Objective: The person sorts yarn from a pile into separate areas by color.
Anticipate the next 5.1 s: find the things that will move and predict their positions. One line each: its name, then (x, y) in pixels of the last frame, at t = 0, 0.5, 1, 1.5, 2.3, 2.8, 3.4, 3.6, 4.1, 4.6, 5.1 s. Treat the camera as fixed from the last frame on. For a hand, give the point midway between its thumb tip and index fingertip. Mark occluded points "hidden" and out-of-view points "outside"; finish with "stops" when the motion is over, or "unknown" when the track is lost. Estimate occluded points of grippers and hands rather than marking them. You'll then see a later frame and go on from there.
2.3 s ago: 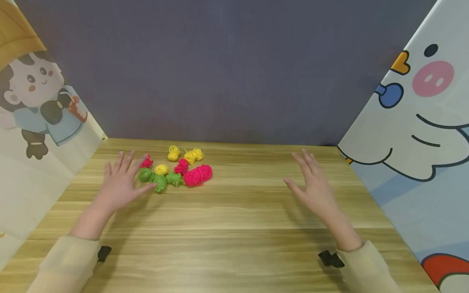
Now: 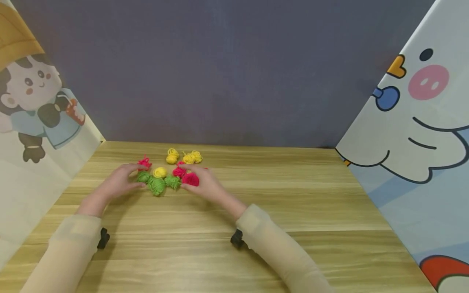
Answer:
small green yarn ball: (173, 182) (173, 182) (173, 182) (171, 181) (170, 183) (171, 180) (174, 177) (177, 175) (192, 170) (205, 170) (221, 170)
right hand: (180, 176) (177, 176) (173, 178) (171, 180) (169, 184) (169, 182) (171, 179) (175, 177) (190, 172) (203, 172) (220, 171)

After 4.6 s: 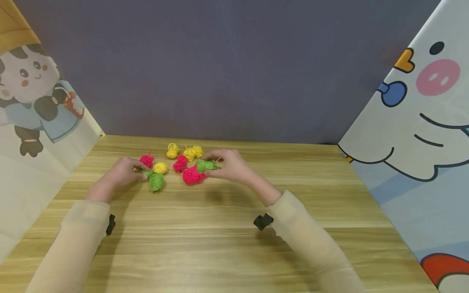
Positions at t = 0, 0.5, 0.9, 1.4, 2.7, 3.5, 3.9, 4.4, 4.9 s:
small green yarn ball: (206, 166) (222, 166) (240, 165) (258, 162) (284, 165) (289, 168) stops
right hand: (204, 168) (221, 168) (240, 166) (259, 163) (285, 165) (292, 168) stops

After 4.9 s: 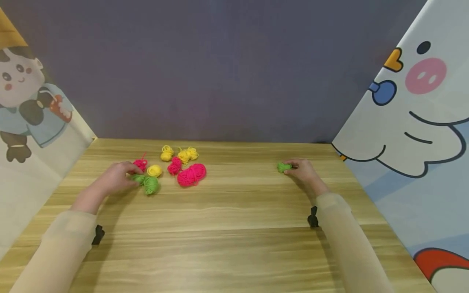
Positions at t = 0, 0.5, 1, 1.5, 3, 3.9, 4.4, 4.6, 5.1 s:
medium green yarn ball: (140, 178) (138, 179) (138, 179) (140, 175) (164, 157) (202, 154) (220, 156) (227, 158) (240, 159)
left hand: (139, 180) (139, 182) (137, 182) (139, 177) (164, 159) (202, 155) (220, 158) (227, 159) (241, 161)

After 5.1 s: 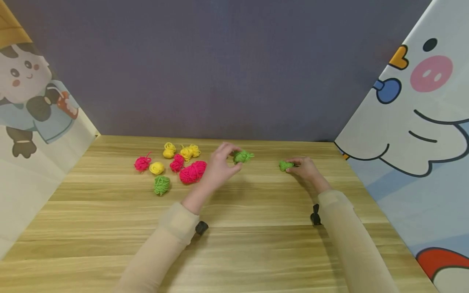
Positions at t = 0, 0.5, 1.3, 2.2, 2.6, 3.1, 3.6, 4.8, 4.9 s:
medium green yarn ball: (243, 157) (254, 158) (265, 161) (267, 168) stops
left hand: (243, 158) (255, 159) (268, 161) (270, 168) (268, 167) (267, 168) (267, 167) (266, 162) (265, 161)

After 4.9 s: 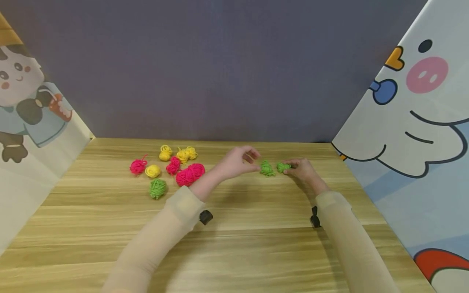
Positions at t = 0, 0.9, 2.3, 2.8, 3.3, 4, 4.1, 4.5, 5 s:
large green yarn ball: (158, 189) (158, 189) (158, 189) (158, 189) (157, 188) (155, 189) (156, 188) (160, 184) (170, 176)
left hand: (262, 163) (235, 162) (164, 177) (160, 184) (161, 190) (160, 191) (160, 190) (164, 186) (174, 181)

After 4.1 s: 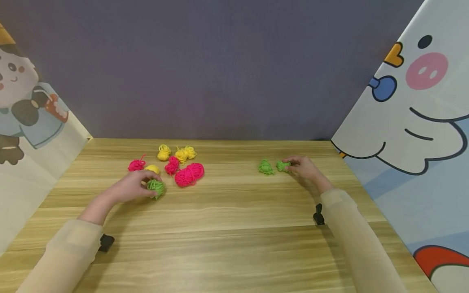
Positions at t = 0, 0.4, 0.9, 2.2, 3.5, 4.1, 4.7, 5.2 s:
large green yarn ball: (155, 188) (159, 184) (169, 176) (200, 166) (240, 168) (255, 171) (264, 170) (270, 175)
left hand: (159, 190) (164, 186) (173, 180) (206, 168) (248, 170) (262, 173) (271, 171) (276, 176)

